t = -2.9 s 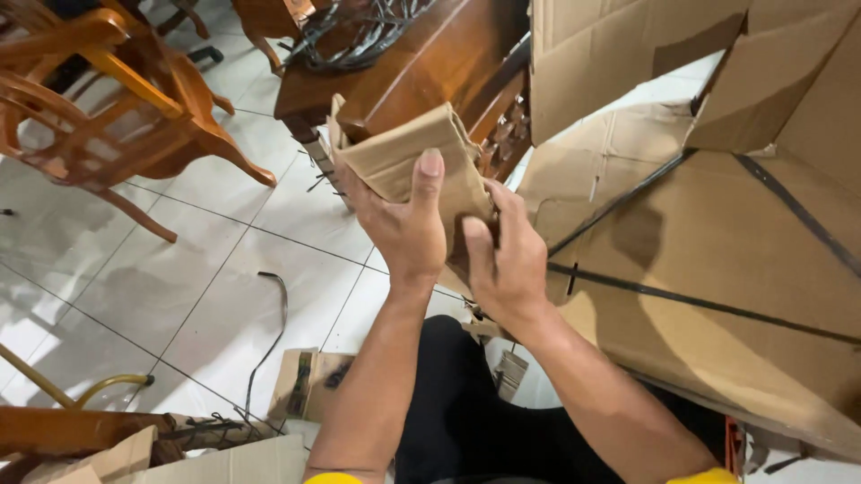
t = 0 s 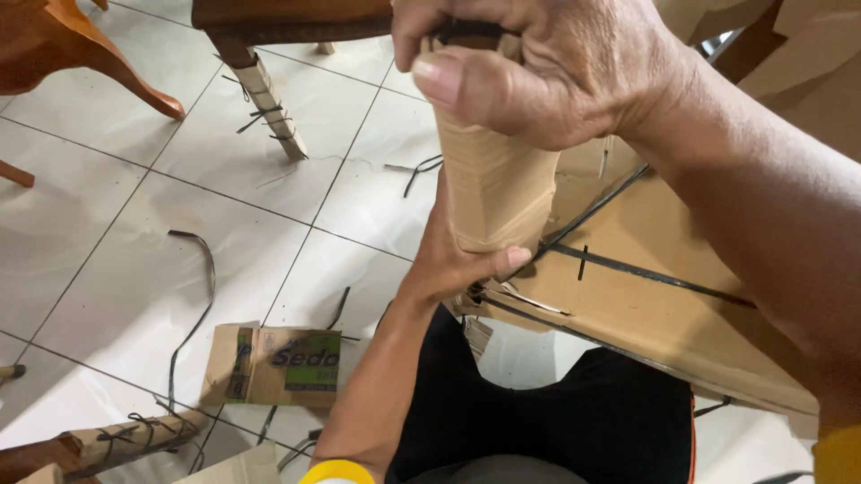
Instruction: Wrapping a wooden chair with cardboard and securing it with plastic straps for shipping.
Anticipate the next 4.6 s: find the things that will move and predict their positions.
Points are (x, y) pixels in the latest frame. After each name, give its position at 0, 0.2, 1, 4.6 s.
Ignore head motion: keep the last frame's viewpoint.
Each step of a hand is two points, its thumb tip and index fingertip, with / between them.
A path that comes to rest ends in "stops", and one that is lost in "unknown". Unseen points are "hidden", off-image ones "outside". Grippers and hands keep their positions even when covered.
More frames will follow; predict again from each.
folded brown cardboard piece: (498, 181) (494, 179) (491, 195) (471, 171)
black plastic strap: (338, 311) (338, 311) (338, 311) (453, 254)
left hand: (524, 252)/(478, 143) (508, 260)/(403, 131) (523, 214)/(453, 139) (465, 251)/(470, 231)
right hand: (431, 65)/(404, 64) (450, 62)/(394, 58) (387, 77)/(427, 92) (416, 6)/(445, 95)

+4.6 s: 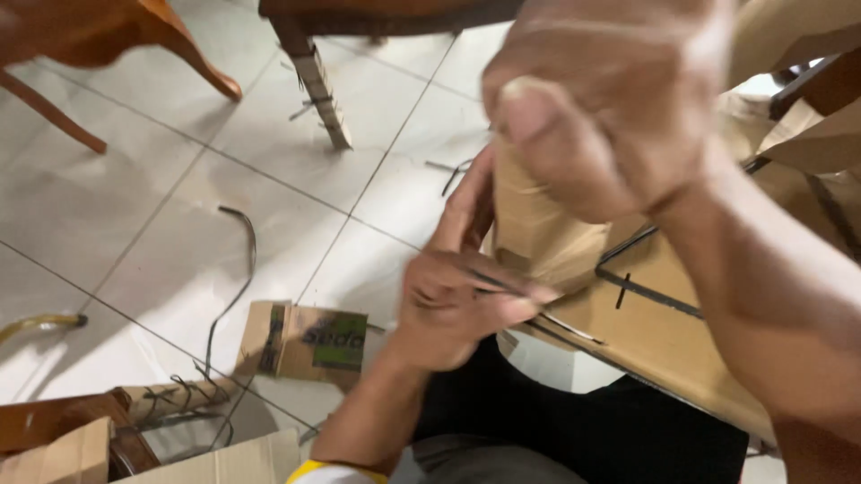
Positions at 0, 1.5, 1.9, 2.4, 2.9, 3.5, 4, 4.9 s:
folded brown cardboard piece: (545, 229) (533, 179) (536, 185) (560, 176) (549, 187) (536, 180) (527, 167) (582, 175)
black plastic strap: (504, 288) (667, 123) (621, 128) (658, 175) (618, 162) (468, 256) (477, 270) (614, 230)
left hand: (524, 297)/(531, 278) (579, 202)/(535, 133) (583, 206)/(534, 129) (593, 213)/(582, 153) (468, 185)/(482, 144) (504, 258)/(497, 242) (489, 274)/(494, 271) (532, 266)/(542, 278)
right hand: (517, 77)/(523, 143) (663, 137)/(664, 124) (595, 140)/(592, 142) (605, 204)/(568, 148) (615, 202)/(573, 156) (567, 191)/(646, 164) (516, 272)/(595, 169) (568, 273)/(540, 251)

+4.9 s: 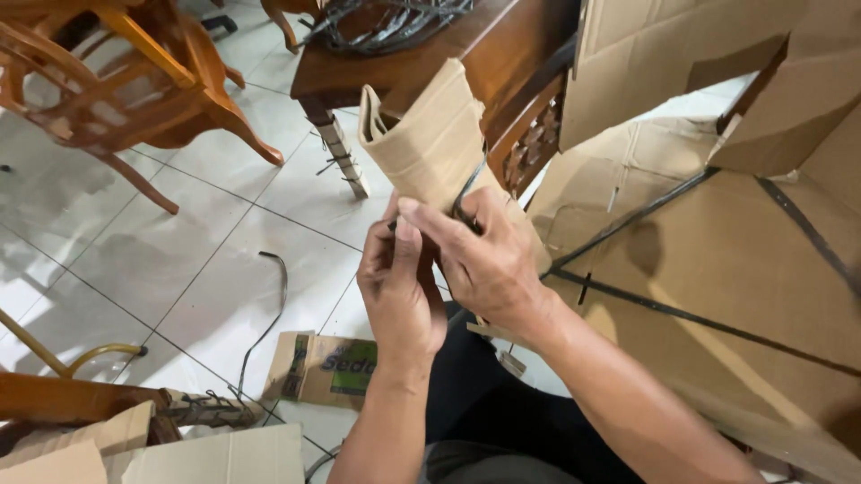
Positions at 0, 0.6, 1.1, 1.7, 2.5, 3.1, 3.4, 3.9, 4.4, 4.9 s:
folded brown cardboard piece: (437, 155) (444, 159) (446, 166) (451, 157) (456, 171) (442, 166) (442, 150) (445, 155) stops
black plastic strap: (467, 191) (467, 193) (468, 202) (486, 203) (474, 245) (443, 253) (434, 258) (472, 262) (439, 231) (453, 214)
left hand: (414, 219)/(428, 231) (410, 249)/(412, 241) (491, 194)/(440, 181) (475, 273)/(478, 209) (478, 230)/(486, 222) (472, 225)/(477, 231) (469, 226)/(477, 236) (458, 227)/(466, 240) (385, 218)/(436, 226) (330, 270)/(381, 286)
right hand: (441, 223)/(415, 206) (426, 232)/(413, 223) (429, 280)/(432, 301) (464, 263)/(456, 277) (555, 247)/(566, 201) (441, 265)/(517, 213) (452, 222)/(509, 185) (469, 262)/(481, 195) (416, 271)/(419, 273) (416, 240)/(409, 234)

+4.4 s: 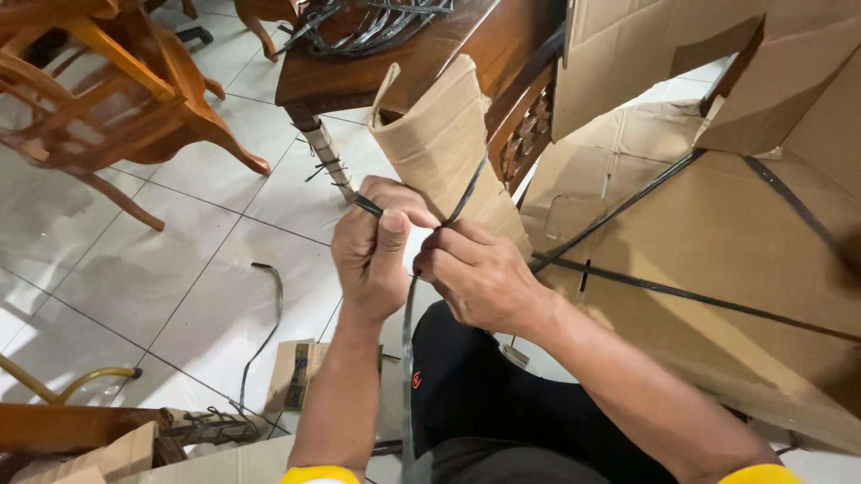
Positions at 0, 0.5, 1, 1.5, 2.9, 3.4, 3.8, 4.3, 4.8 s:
folded brown cardboard piece: (444, 155) (446, 157) (440, 199) (445, 193) (439, 148) (422, 131) (425, 134) (424, 141) (432, 163)
black plastic strap: (444, 226) (457, 209) (408, 276) (421, 292) (414, 309) (482, 259) (469, 277) (489, 290) (457, 191)
left hand: (393, 215)/(442, 221) (340, 272)/(391, 285) (354, 377)/(419, 361) (423, 204)/(387, 153) (492, 185)/(442, 132) (431, 183)/(407, 169) (455, 200)/(398, 188) (481, 187)/(463, 150) (474, 196)/(439, 143)
right hand: (423, 268)/(425, 270) (420, 238)/(413, 232) (409, 259)/(394, 270) (419, 259)/(403, 274) (460, 318)/(463, 320) (474, 243)/(445, 218) (463, 258)/(445, 237) (493, 283)/(471, 259) (518, 154)/(508, 127)

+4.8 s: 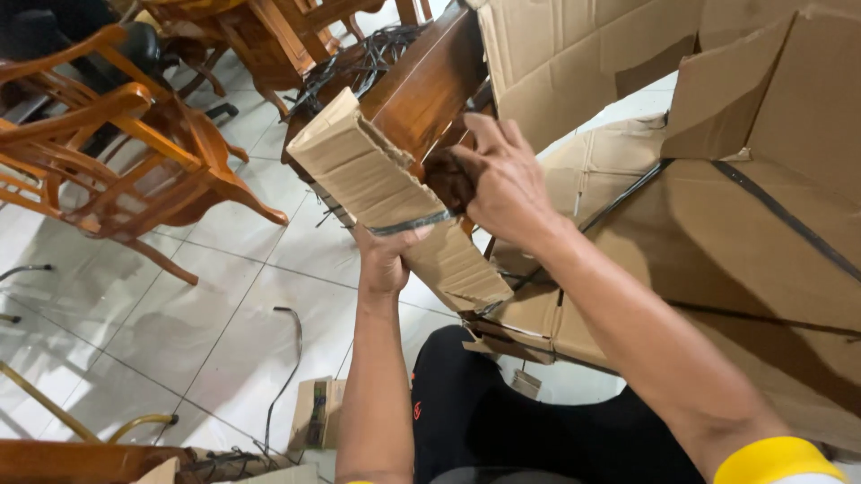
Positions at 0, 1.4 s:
folded brown cardboard piece: (390, 202) (378, 221)
black plastic strap: (414, 223) (404, 280)
left hand: (430, 226)/(396, 184) (402, 219)/(371, 183)
right hand: (465, 185)/(451, 164) (357, 190)/(362, 186)

